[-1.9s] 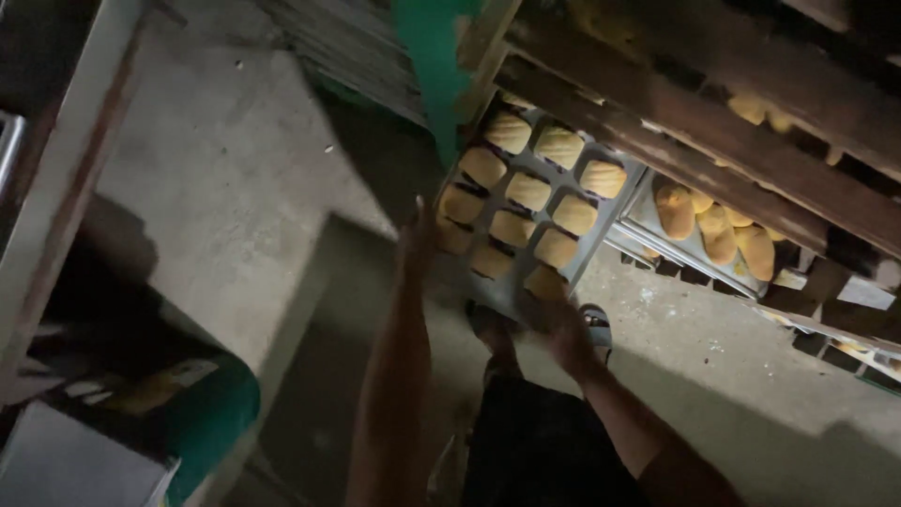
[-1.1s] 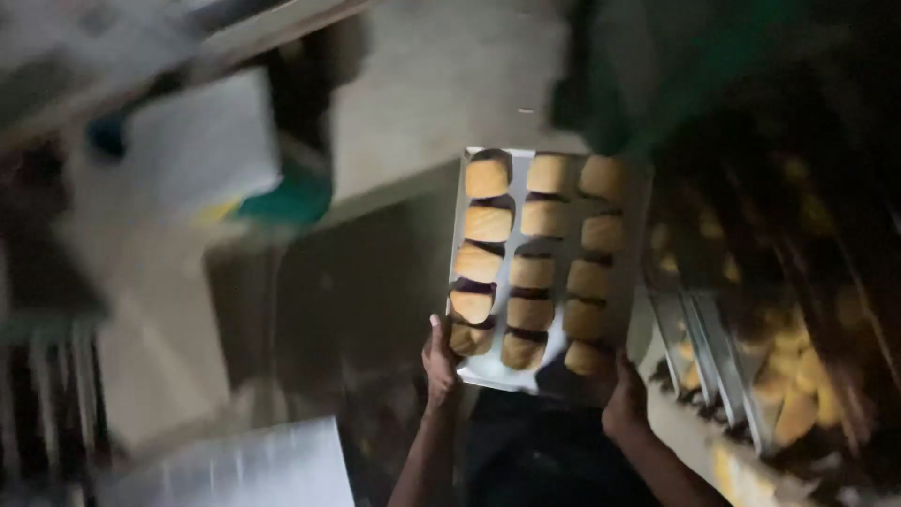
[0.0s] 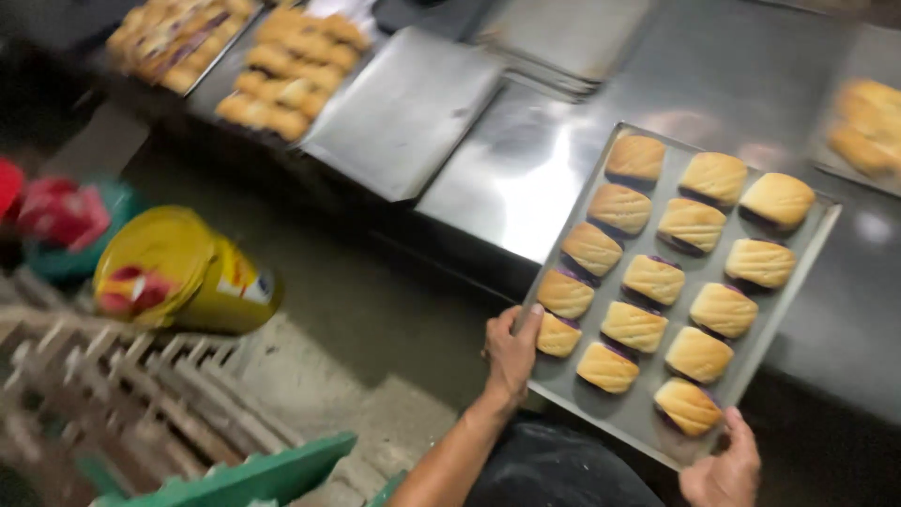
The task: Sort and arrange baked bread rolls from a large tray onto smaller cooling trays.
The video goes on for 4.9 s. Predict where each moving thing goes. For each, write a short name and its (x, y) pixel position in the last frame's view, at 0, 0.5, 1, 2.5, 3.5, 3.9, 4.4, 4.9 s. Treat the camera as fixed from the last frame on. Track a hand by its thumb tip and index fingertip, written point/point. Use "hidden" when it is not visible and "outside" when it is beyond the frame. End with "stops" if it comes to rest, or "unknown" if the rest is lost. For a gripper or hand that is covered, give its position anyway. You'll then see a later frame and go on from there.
large metal baking tray: (667, 289) (400, 198) (366, 116) (354, 80) stops
purple-filled bread roll: (555, 335) (341, 253) (316, 161) (312, 121) (293, 119) (277, 71) stops
purple-filled bread roll: (565, 293) (341, 220) (320, 133) (327, 103) (322, 121) (317, 104) (304, 86) (302, 77)
purple-filled bread roll: (591, 248) (353, 182) (335, 107) (336, 67) stops
purple-filled bread roll: (619, 207) (358, 145) (343, 77) (358, 52) stops
purple-filled bread roll: (607, 368) (378, 260) (342, 167) (320, 114) stops
purple-filled bread roll: (687, 406) (427, 261) (379, 169) (361, 145) (347, 142) stops
purple-filled bread roll: (633, 325) (386, 221) (353, 137) (337, 95) stops
purple-filled bread roll: (698, 353) (425, 221) (381, 136) (353, 99) stops
purple-filled bread roll: (653, 279) (391, 184) (362, 110) (351, 73) stops
purple-filled bread roll: (722, 308) (435, 185) (395, 111) (374, 82) stops
purple-filled bread roll: (759, 262) (448, 145) (412, 84) (394, 62) stops
purple-filled bread roll: (691, 224) (409, 140) (384, 80) (381, 55) stops
purple-filled bread roll: (635, 156) (359, 108) (350, 52) (371, 34) stops
purple-filled bread roll: (712, 176) (416, 105) (397, 57) hidden (413, 49) stops
purple-filled bread roll: (777, 200) (447, 103) (417, 53) hidden (421, 49) stops
left hand: (536, 310)/(530, 314) (310, 232)/(325, 241) (293, 133)/(306, 149) (305, 134)/(307, 110) (285, 125)/(294, 104) (268, 82)/(278, 55) (275, 79)/(279, 54) (278, 82)/(281, 56)
right hand: (731, 413)/(712, 395) (480, 259)/(468, 261) (418, 173)/(408, 184) (352, 166)/(373, 148) (314, 130)/(318, 105) (301, 111)/(315, 87) (289, 89)/(303, 66) (285, 80)/(298, 59)

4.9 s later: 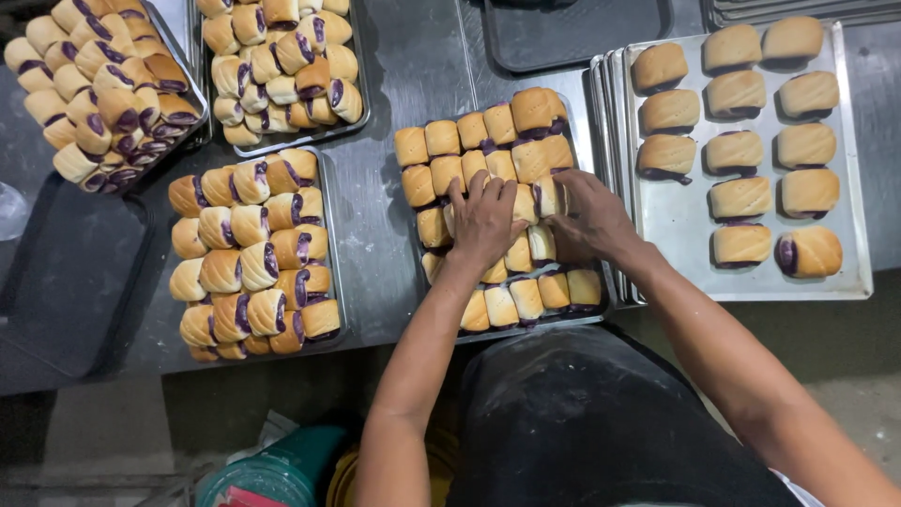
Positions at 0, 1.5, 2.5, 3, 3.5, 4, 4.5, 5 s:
purple-filled bread roll: (512, 203) (518, 197) (516, 201) (534, 207) stops
purple-filled bread roll: (550, 196) (557, 192) (570, 196) stops
purple-filled bread roll: (666, 155) (666, 155) (666, 155) (684, 141) (653, 228) (650, 230) (450, 278) (445, 276)
purple-filled bread roll: (669, 111) (669, 111) (669, 111) (669, 111) (674, 118) (712, 140) (593, 264) (473, 271)
left hand: (525, 227)/(512, 189) (552, 216)/(553, 175) (541, 224)/(522, 187) (627, 210)/(613, 195) (646, 234)/(620, 220) (663, 239)/(630, 234) (455, 283)/(438, 268) (452, 302)/(432, 259)
right hand: (550, 219)/(559, 177) (564, 216)/(575, 176) (603, 192)/(608, 157) (665, 154)/(680, 138) (706, 152)/(672, 109) (709, 168)/(717, 117) (597, 267)/(593, 230) (463, 289)/(482, 259)

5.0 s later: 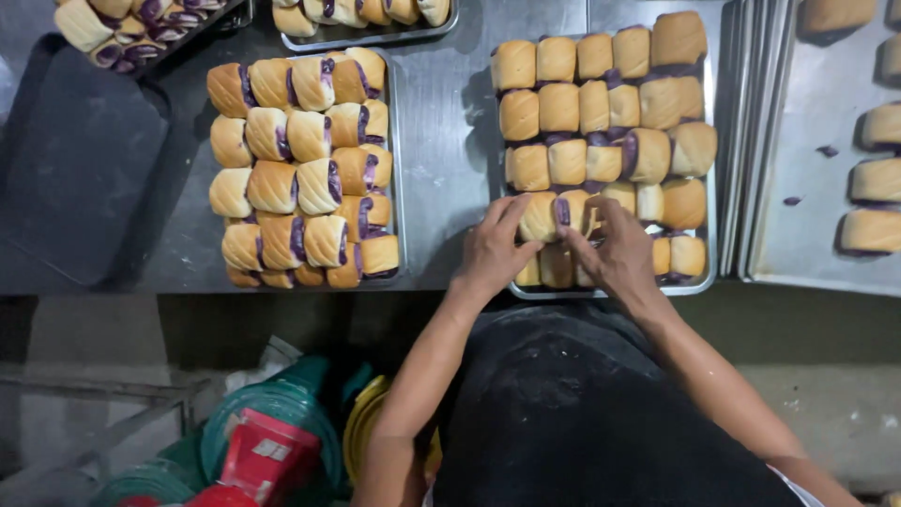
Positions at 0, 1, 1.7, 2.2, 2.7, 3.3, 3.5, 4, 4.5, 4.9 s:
purple-filled bread roll: (539, 217) (542, 216) (548, 213) (560, 212) stops
purple-filled bread roll: (871, 231) (871, 231) (871, 231) (871, 231) (871, 231) (899, 207) (886, 197) (752, 178) (629, 193) (637, 204)
purple-filled bread roll: outside outside outside outside outside outside outside (856, 195) (793, 217) (703, 208)
left hand: (539, 246)/(526, 195) (541, 246)/(525, 195) (539, 242)/(531, 193) (541, 246)/(522, 189) (733, 227)/(722, 186) (900, 226)/(875, 186) (890, 215)/(862, 180) (749, 213)/(726, 153) (644, 232)/(602, 170) (668, 244)/(675, 191)
right hand: (562, 234)/(590, 202) (576, 242)/(603, 207) (578, 244)/(602, 206) (614, 248)/(636, 212) outside outside outside (900, 197)/(877, 165) (800, 245)/(815, 186) (710, 241)/(729, 183)

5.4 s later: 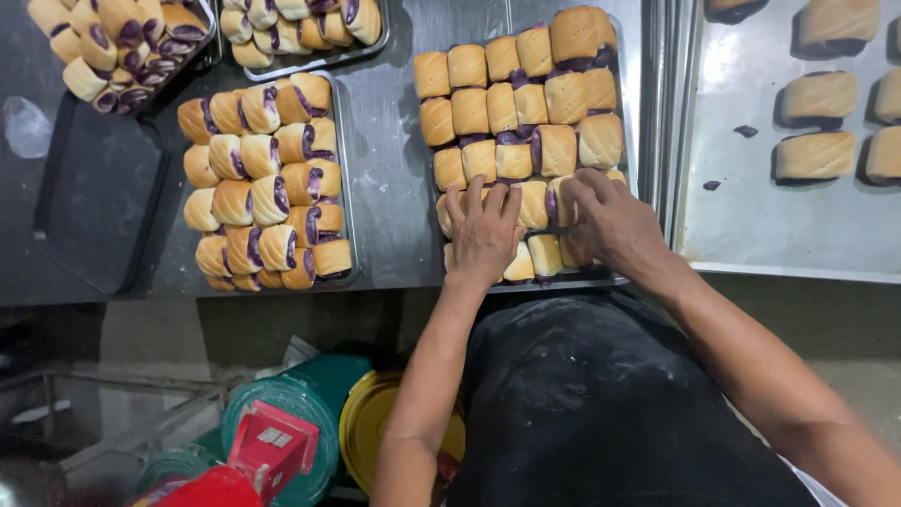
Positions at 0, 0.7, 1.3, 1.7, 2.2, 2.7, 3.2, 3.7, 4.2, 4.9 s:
purple-filled bread roll: (514, 206) (517, 202) (526, 202) (527, 206) (531, 204) (528, 203) (539, 202) stops
purple-filled bread roll: (814, 155) (814, 155) (814, 155) (795, 162) (612, 197) (605, 198) (627, 185) stops
purple-filled bread roll: (886, 154) (886, 154) (886, 154) (886, 154) (886, 154) (886, 154) outside (726, 211) (499, 274) (463, 253)
purple-filled bread roll: (818, 97) (818, 97) (818, 97) (818, 97) (818, 97) (818, 97) (818, 97) (812, 103) (837, 98) (513, 244)
left hand: (523, 230)/(517, 188) (543, 232)/(539, 185) (558, 228)/(568, 191) (565, 234)/(561, 197) (564, 231)/(558, 194) (569, 232)/(566, 195) (685, 213)/(670, 178) (736, 216)/(715, 190) (504, 284)/(487, 263) (470, 279)/(458, 245)
right hand: (577, 228)/(567, 184) (571, 227)/(564, 192) (822, 171)/(853, 156) (764, 179)/(822, 156) (618, 224)/(619, 184) (620, 224)/(621, 188) (856, 174)/outside (815, 157)/(827, 99) (791, 142)/(789, 118) (499, 274)/(513, 232)

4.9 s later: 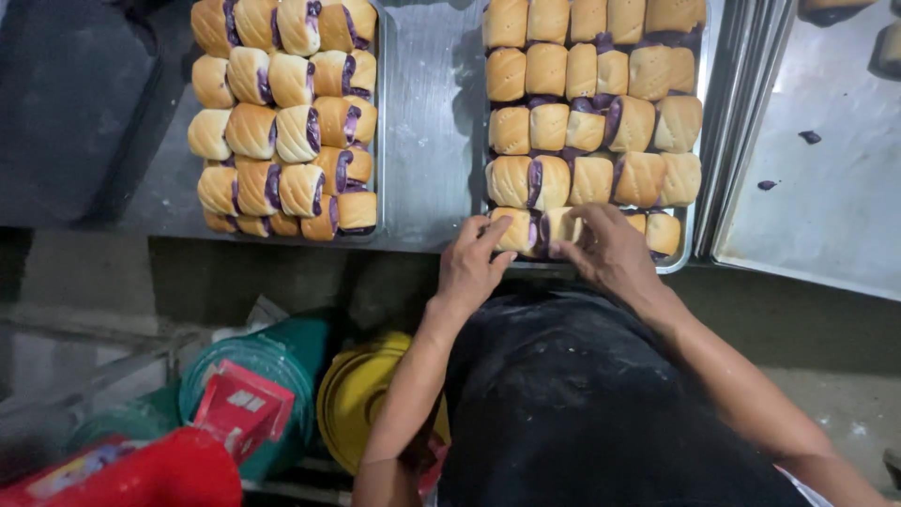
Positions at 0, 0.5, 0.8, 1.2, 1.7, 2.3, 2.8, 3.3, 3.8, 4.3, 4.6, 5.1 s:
purple-filled bread roll: (512, 230) (511, 230) (513, 229) (537, 236) (528, 228) stops
purple-filled bread roll: (562, 227) (561, 232) (561, 242) (561, 242) (561, 242) (561, 242) hidden hidden hidden hidden hidden (585, 239)
purple-filled bread roll: outside outside outside outside (868, 216) (644, 258) (626, 254) (623, 246) (618, 255) (609, 246) (610, 242) (626, 222)
purple-filled bread roll: outside outside outside outside outside outside (767, 218) (673, 243) (666, 244) (658, 242) (657, 240) (683, 224)
left hand: (513, 258)/(508, 220) (508, 258)/(506, 219) (509, 262)/(496, 214) (566, 235)/(547, 203) (831, 226)/(795, 186) (650, 274)/(618, 241) (625, 257)/(621, 232) (621, 275)/(626, 229) (607, 260)/(637, 234) (623, 273)/(626, 222) (619, 270)/(631, 229) (628, 252)/(624, 211)
right hand: (554, 256)/(574, 214) (555, 261)/(569, 219) (669, 238)/(699, 208) outside (854, 253)/(888, 176) outside (773, 243)/(804, 180) (682, 273)/(693, 223) (677, 274)/(691, 217) (672, 270)/(689, 216) (667, 271)/(681, 223) outside

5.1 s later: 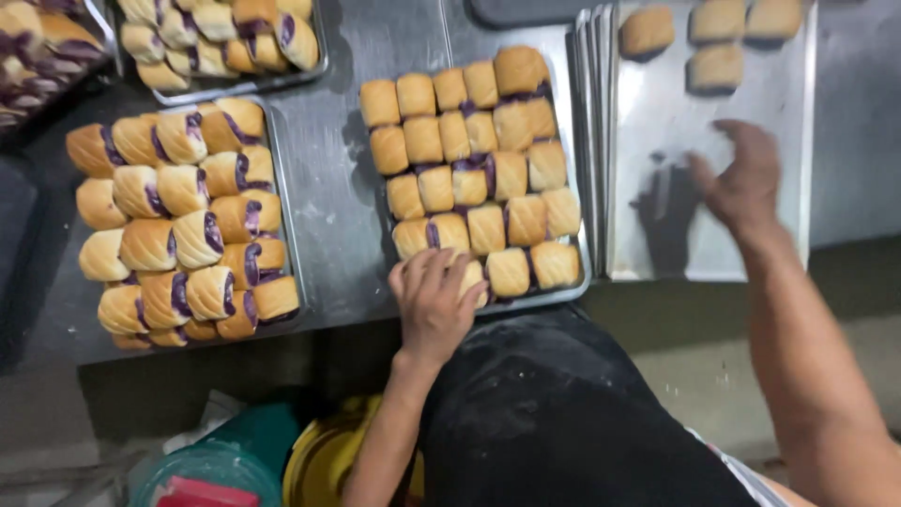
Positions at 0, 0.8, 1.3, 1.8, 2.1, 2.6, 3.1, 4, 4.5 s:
purple-filled bread roll: (714, 68) (539, 98) (420, 134) (441, 133) stops
purple-filled bread roll: (646, 31) (646, 31) (646, 31) (646, 31) (649, 9) (489, 121) stops
purple-filled bread roll: (717, 20) (717, 20) (717, 20) (717, 20) (717, 20) (717, 20) outside (446, 200) (450, 202)
left hand: (486, 291)/(470, 258) (414, 309)/(392, 298) (374, 374)/(359, 372) (438, 389)/(433, 395) (440, 391)/(431, 397) (426, 388)/(411, 395) (443, 375)/(421, 376) (429, 372)/(421, 370) (435, 382)/(426, 387)
right hand: (685, 162)/(713, 136) (541, 128)/(551, 59) (434, 165)/(410, 104) (579, 49)/(591, 6) (630, 22)/outside (508, 155)/(485, 90) (678, 15)/outside (459, 202)/(429, 203) (581, 102)/(554, 66)

